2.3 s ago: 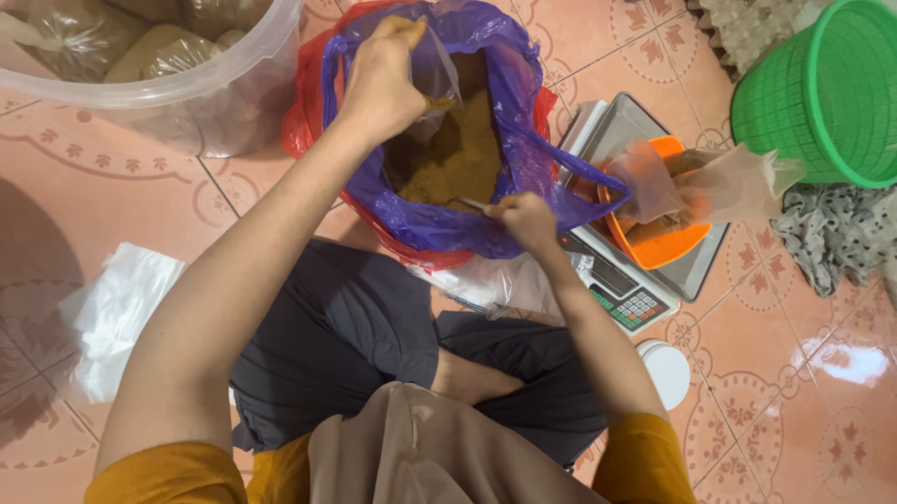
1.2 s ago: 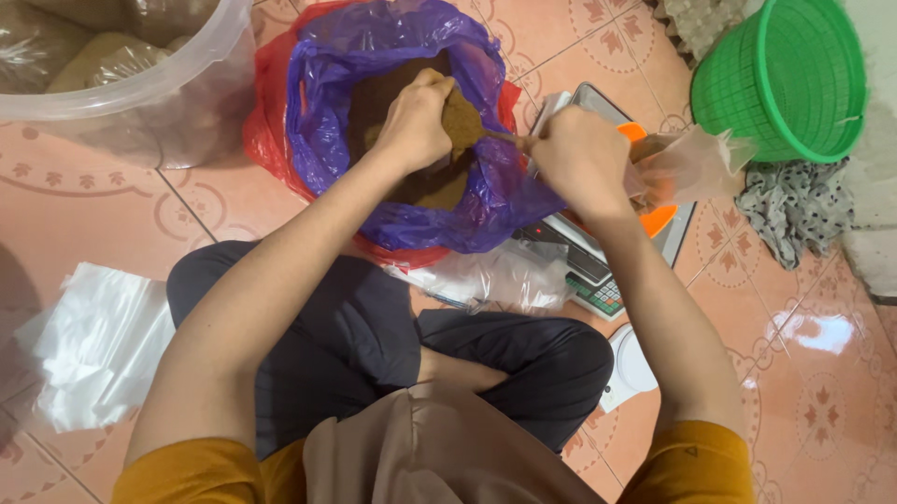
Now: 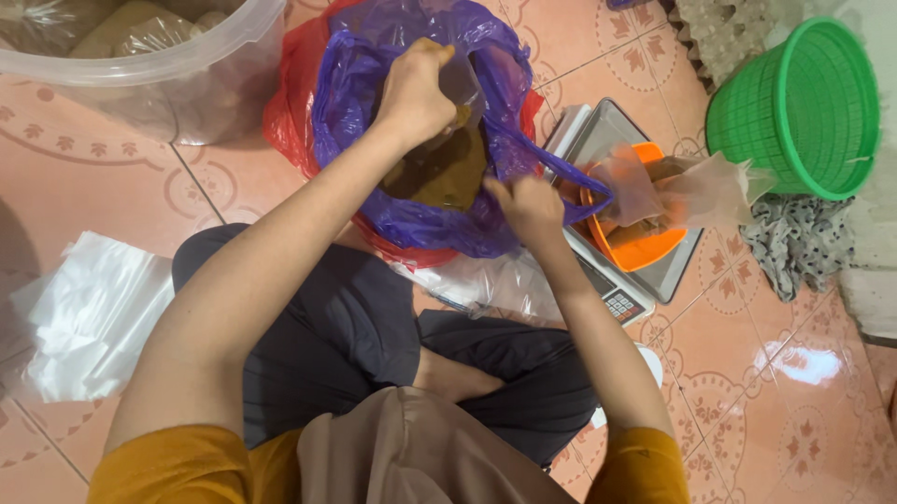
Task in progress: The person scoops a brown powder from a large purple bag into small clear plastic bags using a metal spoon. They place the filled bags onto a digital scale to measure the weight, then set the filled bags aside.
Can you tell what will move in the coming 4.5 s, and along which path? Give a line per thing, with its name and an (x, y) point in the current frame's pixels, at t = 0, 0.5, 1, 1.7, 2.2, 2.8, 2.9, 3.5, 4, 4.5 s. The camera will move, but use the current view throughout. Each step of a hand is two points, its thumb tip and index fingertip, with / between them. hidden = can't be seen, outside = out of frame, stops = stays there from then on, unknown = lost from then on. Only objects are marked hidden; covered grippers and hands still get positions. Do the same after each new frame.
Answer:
metal spoon: (481, 182) (479, 227) stops
small clear plastic bag: (460, 95) (467, 119) (489, 102) (474, 132) (476, 134) (756, 198) (813, 245) (735, 216) (736, 214) (754, 221)
left hand: (447, 116)/(447, 49) (448, 116)/(446, 84) (416, 153)/(422, 139) (428, 161)/(424, 107) (411, 144)/(407, 119) (434, 161)/(446, 112) (445, 174)/(445, 101) (441, 213)/(457, 158) (367, 287)/(372, 265) (450, 296)/(459, 276)
right hand: (492, 181)/(509, 194) (507, 92)/(507, 120) (540, 88)/(532, 114) (532, 113)/(530, 134) (526, 120)/(521, 139) outside outside (822, 233)/(807, 240) (869, 211)/(855, 218) (894, 219)/(879, 226)

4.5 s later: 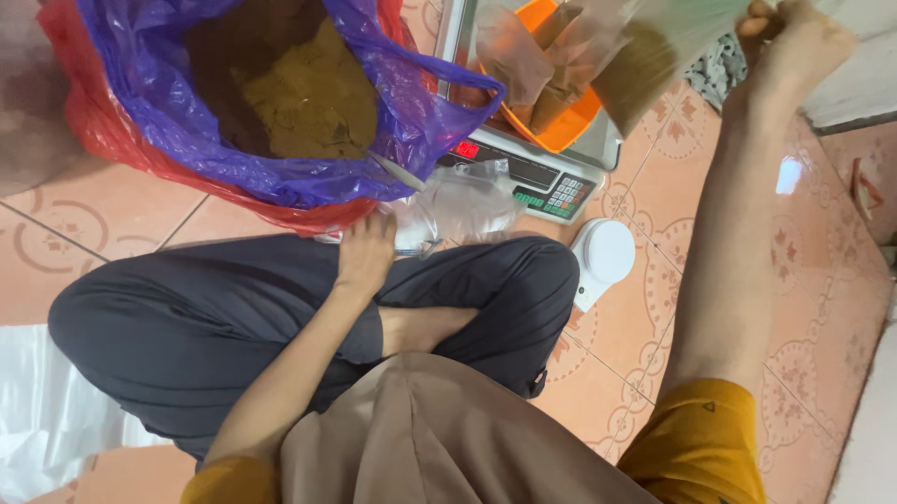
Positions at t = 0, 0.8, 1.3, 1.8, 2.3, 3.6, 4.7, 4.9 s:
small clear plastic bag: (659, 53) (647, 44) (625, 58) (619, 63) (621, 47) stops
small clear plastic bag: hidden hidden hidden hidden hidden (396, 243) (403, 295) (404, 304)
left hand: (384, 243)/(385, 220) (389, 246)/(388, 224) (395, 247)/(387, 220) (391, 244)/(375, 213) (391, 240)/(389, 235) (385, 254)/(377, 248) (407, 279)/(388, 290) (420, 282)/(394, 292)
right hand: outside/(777, 11) (762, 3)/(736, 10) (690, 23)/(667, 52) (695, 34)/(683, 48) (618, 98)/(620, 96) (560, 218)/(571, 201) (460, 282)/(467, 266) (421, 298)/(430, 279)

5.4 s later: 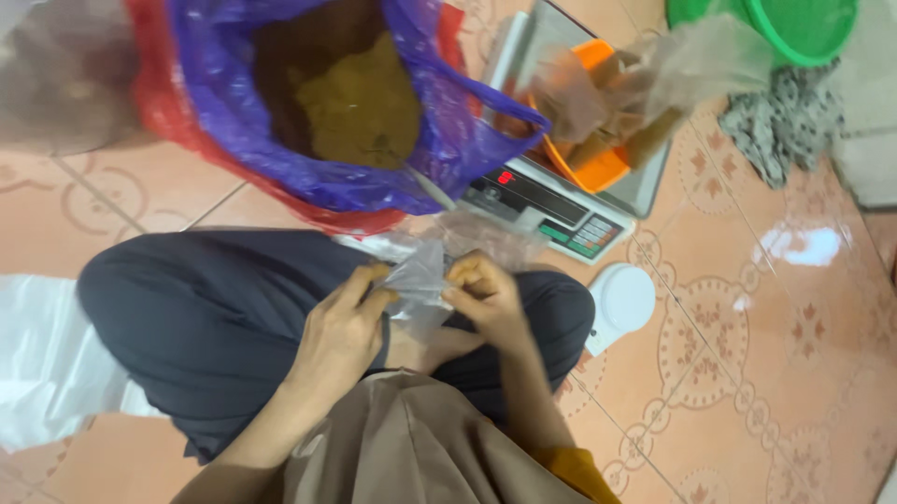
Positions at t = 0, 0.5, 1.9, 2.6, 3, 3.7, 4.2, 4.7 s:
metal spoon: (413, 174) (404, 156) (395, 134) (457, 117) (428, 118) (390, 91) (377, 80) (432, 113)
small clear plastic bag: (418, 284) (334, 271) outside (335, 64) (366, 82) (370, 91) (335, 52) (299, 30)
left hand: (375, 311)/(389, 298) (297, 311)/(302, 272) (185, 90)/outside (299, 86)/(297, 13) (346, 107)/(350, 40) (363, 108)/(356, 40) (333, 58)/outside (263, 33)/outside
right hand: (452, 289)/(456, 273) (430, 172)/(439, 164) (420, 149)/(414, 133) (508, 153)/(503, 133) (479, 148)/(474, 130) (431, 102)/(436, 103) (440, 157)/(439, 119) (447, 123)/(448, 122)

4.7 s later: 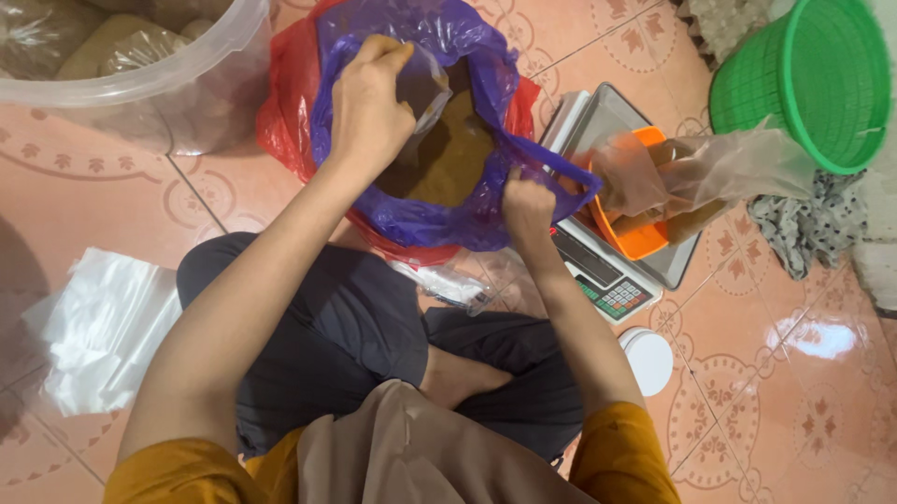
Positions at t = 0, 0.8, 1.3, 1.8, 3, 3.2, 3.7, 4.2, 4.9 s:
metal spoon: (505, 168) (501, 188) (524, 147) (483, 141) (447, 205) (448, 203) (525, 176) (523, 153) (498, 141)
small clear plastic bag: (425, 95) (429, 102) (458, 123) (467, 124) (415, 99) (416, 97) (434, 96) (458, 124) (466, 138)
left hand: (395, 94)/(408, 48) (401, 114)/(415, 54) (464, 138)/(454, 78) (465, 133)/(460, 76) (397, 115)/(390, 35) (399, 115)/(392, 33) (404, 106)/(413, 35) (451, 134)/(460, 79) (450, 148)/(459, 91)
right hand: (516, 178)/(516, 177) (541, 206)/(536, 203) (575, 168)/(575, 177) (507, 161)/(514, 164) (461, 210)/(471, 212) (466, 208)/(476, 212) (570, 192)/(578, 203) (572, 166)/(582, 184) (533, 138)/(548, 131)

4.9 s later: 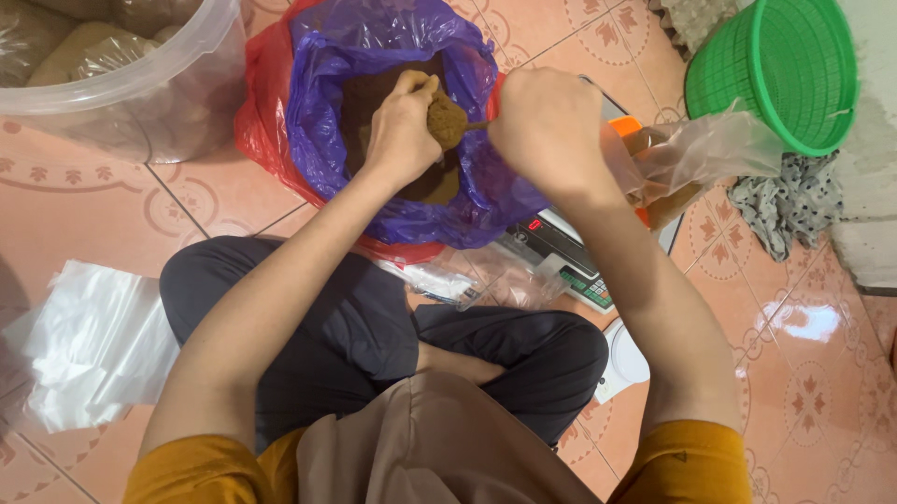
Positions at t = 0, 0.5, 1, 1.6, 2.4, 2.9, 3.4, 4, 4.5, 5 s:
metal spoon: (474, 126) (449, 126) (500, 123) (434, 207) (512, 147) (494, 144) (453, 142) (484, 165) (457, 199) (457, 199)
small clear plastic bag: (443, 126) (438, 108) (404, 87) (401, 74) (420, 93) (443, 128) (442, 120) (422, 95) (425, 106) (484, 100)
left hand: (428, 137)/(433, 80) (436, 121)/(428, 74) (387, 106)/(379, 42) (382, 100)/(374, 37) (392, 100)/(402, 55) (429, 135)/(440, 88) (437, 128)/(435, 76) (406, 109)/(402, 48) (424, 109)/(427, 47) (405, 100)/(393, 101)
right hand: (508, 121)/(522, 115) (482, 140)/(486, 134) (546, 165)/(553, 168) (438, 208)/(444, 211) (570, 171)/(570, 180) (549, 146)/(564, 157) (485, 154)/(489, 156) (511, 183)/(514, 186) (442, 141)/(441, 87) (502, 99)/(518, 107)

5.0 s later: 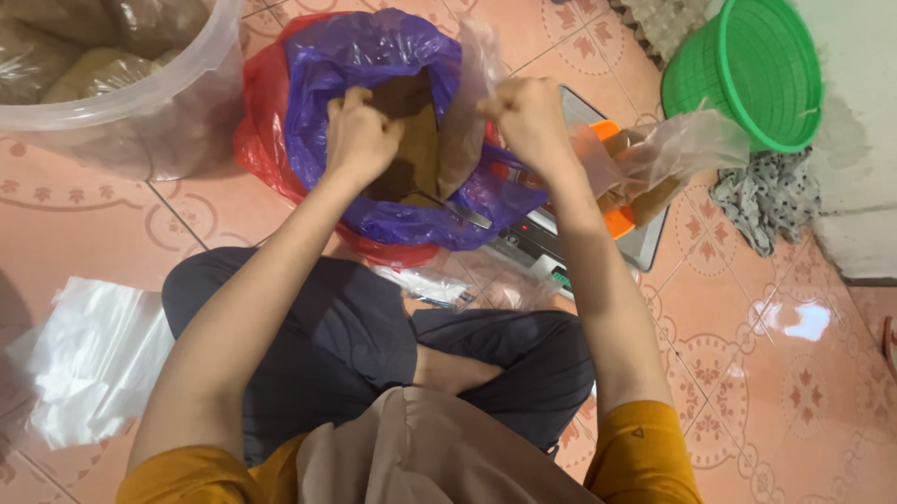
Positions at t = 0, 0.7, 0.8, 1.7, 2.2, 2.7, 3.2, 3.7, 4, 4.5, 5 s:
metal spoon: (451, 207) (451, 207) (451, 207) (451, 207) (451, 207) (451, 207) (451, 207) (451, 207) (433, 204) (424, 195) (425, 214)
small clear plastic bag: (467, 109) (470, 107) (487, 118) (667, 189) (636, 183) (635, 190) (627, 192) (626, 183) stops
left hand: (393, 112)/(382, 114) (382, 167)/(375, 163) (387, 178)/(379, 166) (405, 180)/(403, 164) (402, 178)/(399, 171) (417, 189)/(405, 180) (415, 289)/(410, 266) (389, 223)/(389, 210) (380, 239)/(381, 227) (346, 234)/(343, 217) (161, 320)/(140, 307)
right hand: (483, 108)/(499, 114) (519, 83)/(527, 89) (554, 84)/(561, 85) (713, 192)/(712, 189) (705, 181)/(711, 161) (726, 180)/(731, 167) (646, 191)/(655, 176) (502, 218)/(503, 214) (458, 207)/(459, 206) (451, 212)/(450, 208) (444, 222)/(439, 214)

